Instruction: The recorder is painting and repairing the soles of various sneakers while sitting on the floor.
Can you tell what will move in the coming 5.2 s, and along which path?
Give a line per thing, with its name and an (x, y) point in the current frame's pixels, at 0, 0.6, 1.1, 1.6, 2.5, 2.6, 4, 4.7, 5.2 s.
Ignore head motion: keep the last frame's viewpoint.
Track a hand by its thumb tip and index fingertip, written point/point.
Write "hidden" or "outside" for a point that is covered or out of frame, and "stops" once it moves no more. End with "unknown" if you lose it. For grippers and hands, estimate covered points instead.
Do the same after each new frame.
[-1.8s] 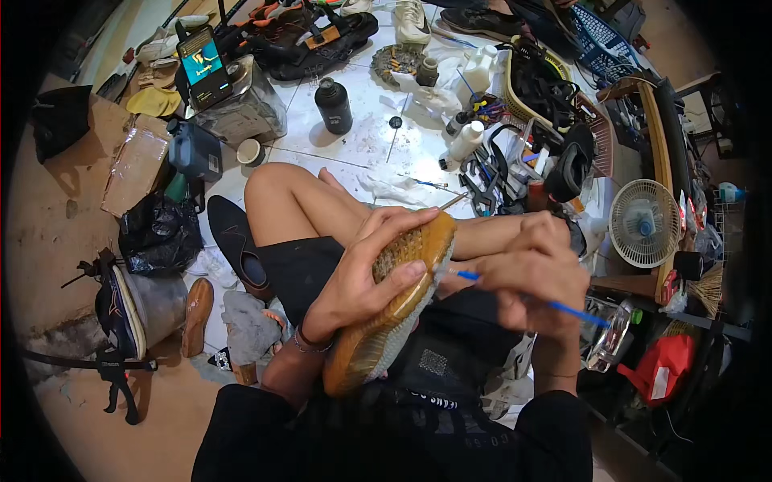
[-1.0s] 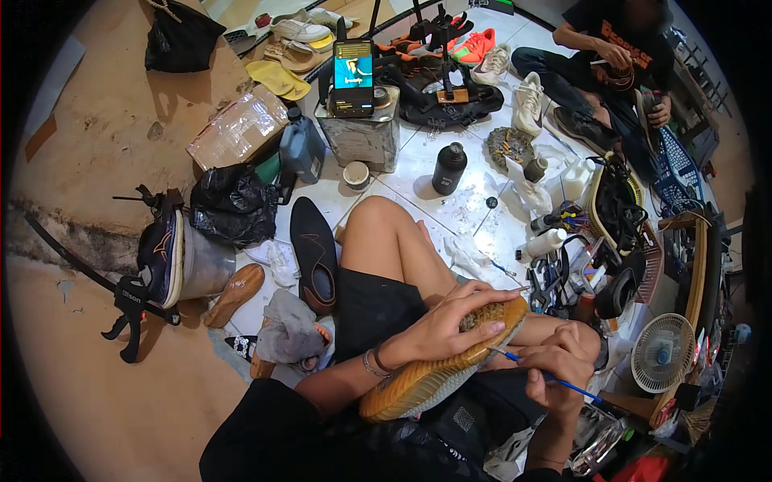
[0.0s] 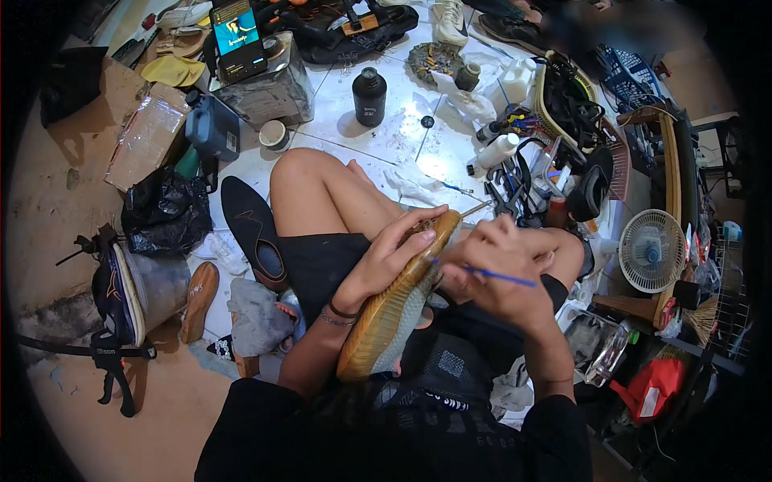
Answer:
gray sneaker with gum sole: (396, 304) (392, 295) (393, 292) (398, 273) (398, 271) (397, 270) (397, 285) (391, 267) (388, 274)
blue-handled paintbrush: (480, 271) (554, 193) (508, 51) (485, 64) (525, 78) (524, 79) (544, 220) stops
left hand: (430, 233)/(445, 215) (417, 225)/(437, 209) (410, 240)/(438, 214) (412, 237)/(441, 215) (415, 247)/(442, 213) (415, 246)/(442, 213) (415, 231)/(439, 222) (415, 205)/(430, 212) (409, 210)/(430, 218)
right hand: (447, 264)/(460, 255) (530, 184)/(527, 187) (507, 41)/(510, 51) (478, 59)/(479, 66) (539, 71)/(522, 76) (537, 71)/(520, 77) (546, 216)/(535, 211) stops

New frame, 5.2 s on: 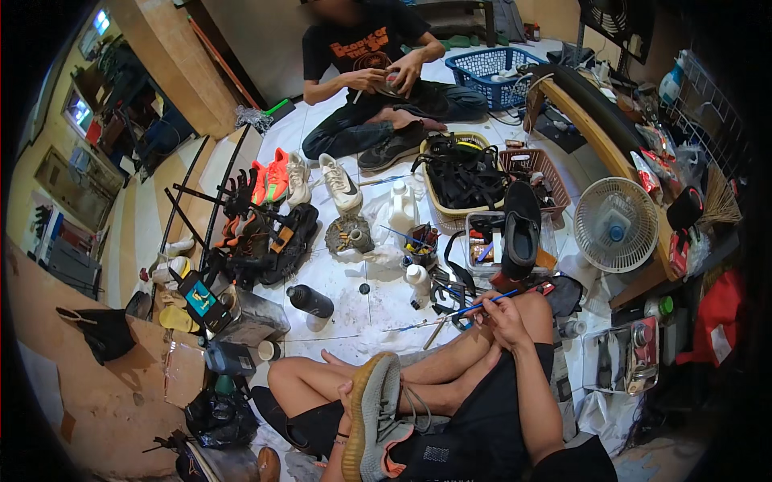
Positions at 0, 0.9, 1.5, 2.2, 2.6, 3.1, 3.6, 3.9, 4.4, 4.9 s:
gray sneaker with gum sole: (373, 419) (387, 423) (382, 435) (381, 436) (379, 433) (377, 432) (376, 434) (376, 436) (376, 433) (376, 441)
blue-handled paintbrush: (482, 305) (488, 299) (404, 365) (386, 364) (409, 335) (409, 332) (385, 361) (377, 367) (399, 345) (367, 380)
right hand: (484, 300)/(474, 303) (487, 295)/(480, 299) (394, 369)/(398, 367) (378, 359)/(389, 362) (400, 331)/(402, 341) (402, 332)/(403, 339) (376, 369)/(380, 369) (371, 376)/(374, 371) (391, 346)/(395, 350) (360, 395)/(364, 388)

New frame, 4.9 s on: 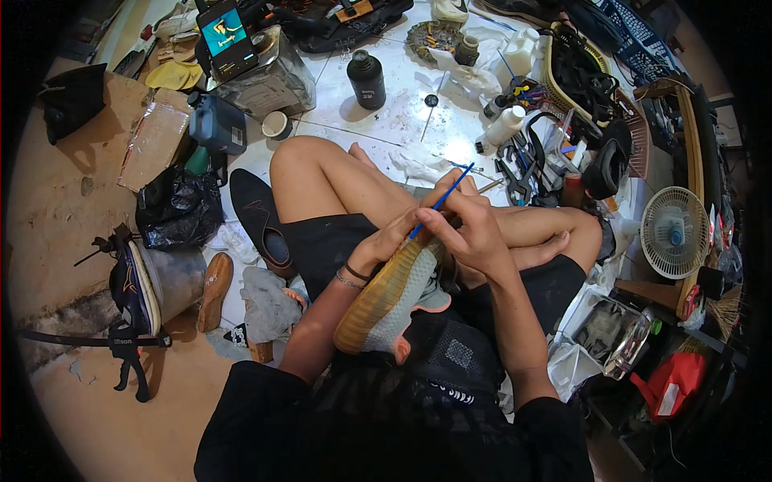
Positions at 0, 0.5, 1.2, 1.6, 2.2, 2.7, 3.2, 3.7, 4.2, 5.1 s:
gray sneaker with gum sole: (394, 289) (393, 290) (408, 273) (412, 247) (420, 236) (421, 242) (434, 233) (444, 223) (450, 220) (425, 246)
blue-handled paintbrush: (439, 202) (446, 208) (536, 50) (498, 26) (474, 40) (476, 33) stops
left hand: (424, 211)/(453, 193) (422, 210)/(455, 189) (430, 213)/(463, 199) (425, 198)/(461, 196) (425, 193)/(462, 198) (426, 205)/(459, 197) stops
right hand: (420, 219)/(424, 212) (426, 221)/(431, 214) (514, 52)/(514, 56) (490, 26)/(494, 32) (470, 41)/(466, 36) (483, 47)/(494, 32) outside/(570, 1) outside outside (530, 5)/(535, 1)

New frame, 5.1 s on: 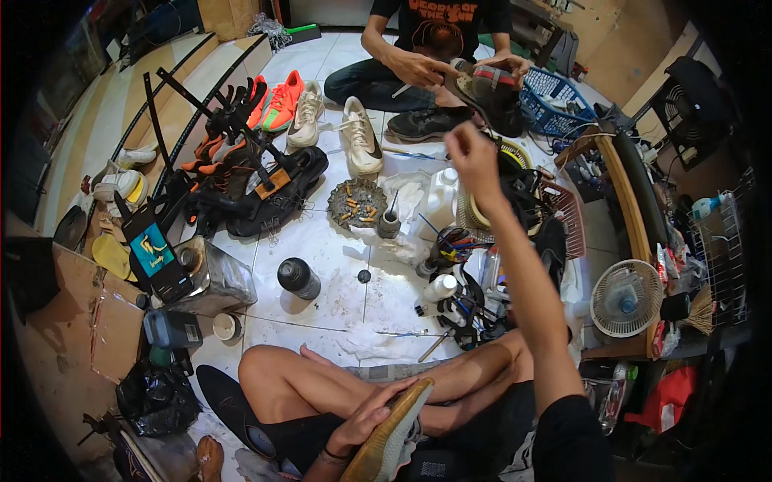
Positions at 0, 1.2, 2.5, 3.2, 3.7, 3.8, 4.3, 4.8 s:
gray sneaker with gum sole: (391, 436) (385, 452) (393, 472) (388, 471) stops
blue-handled paintbrush: (393, 201) (435, 195) (469, 458) (457, 455) (447, 464) (443, 469) (432, 475) (430, 474)
left hand: (388, 410)/(411, 381) (390, 417)/(415, 385) (403, 433)/(409, 399) (404, 423)/(397, 397) (410, 424)/(396, 396) (410, 425)/(397, 397) (403, 423)/(395, 398) (390, 424)/(393, 400)
right hand: (444, 146)/(449, 137) (455, 181)/(444, 186) (478, 458)/(468, 444) (424, 464)/(427, 458) (419, 472)/(421, 464) (416, 475)/(418, 467) (407, 480)/(411, 473) (402, 481)/(405, 475)

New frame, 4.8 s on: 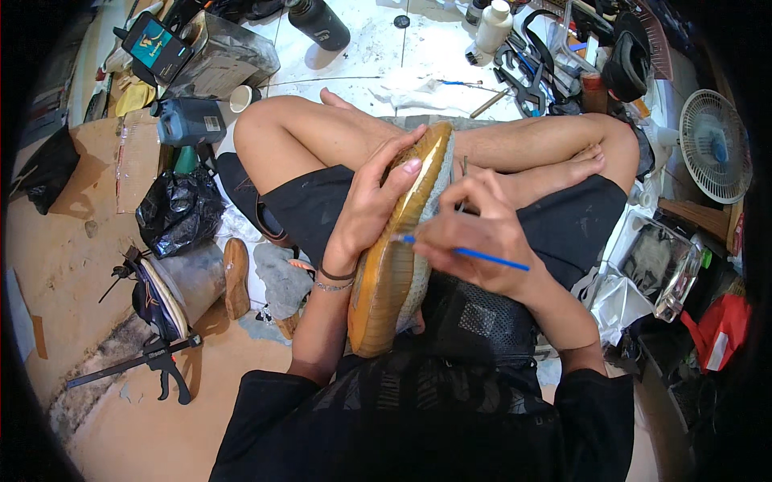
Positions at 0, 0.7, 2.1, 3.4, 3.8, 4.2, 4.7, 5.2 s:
gray sneaker with gum sole: (401, 243) (379, 249) (390, 245) (392, 219) (397, 234) (404, 248) (413, 257) (407, 258)
blue-handled paintbrush: (461, 251) (413, 255) (375, 273) outside outside outside (492, 183) (474, 191)
left hand: (414, 160)/(425, 138) (354, 249)/(369, 213) (364, 254)/(379, 228) (380, 216)/(393, 190) (387, 227)/(399, 187) (397, 218)/(407, 191) (403, 208)/(411, 198) (398, 238)/(406, 218)
right hand: (419, 258)/(423, 245) (389, 264)/(390, 250) (374, 283)/(367, 270) outside unknown

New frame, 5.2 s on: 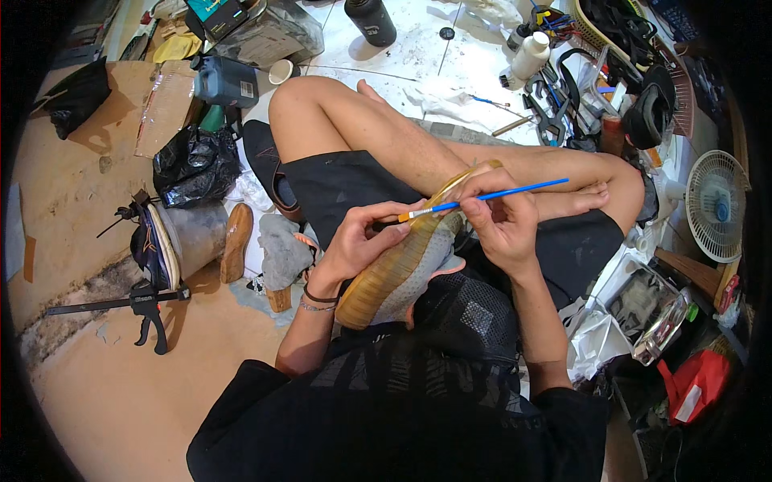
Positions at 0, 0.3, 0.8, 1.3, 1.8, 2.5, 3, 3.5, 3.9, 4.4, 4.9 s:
blue-handled paintbrush: (485, 198) (475, 218) (452, 209) (435, 213) (425, 216) (452, 206) (450, 198) (487, 129) (489, 122) (489, 113) (523, 115)
left hand: (406, 230)/(416, 214) (402, 226)/(417, 213) (402, 227)/(416, 214) (395, 217)/(414, 213) stops
right hand: (459, 199)/(462, 192) (444, 223)/(452, 212) (417, 227)/(426, 214) (397, 241)/(402, 223) (397, 238)/(401, 225) (418, 219)/(424, 207) (427, 207)/(438, 196) (468, 143)/(473, 143) (470, 133)/(475, 131) (470, 123)/(474, 122) (511, 115)/(510, 124)

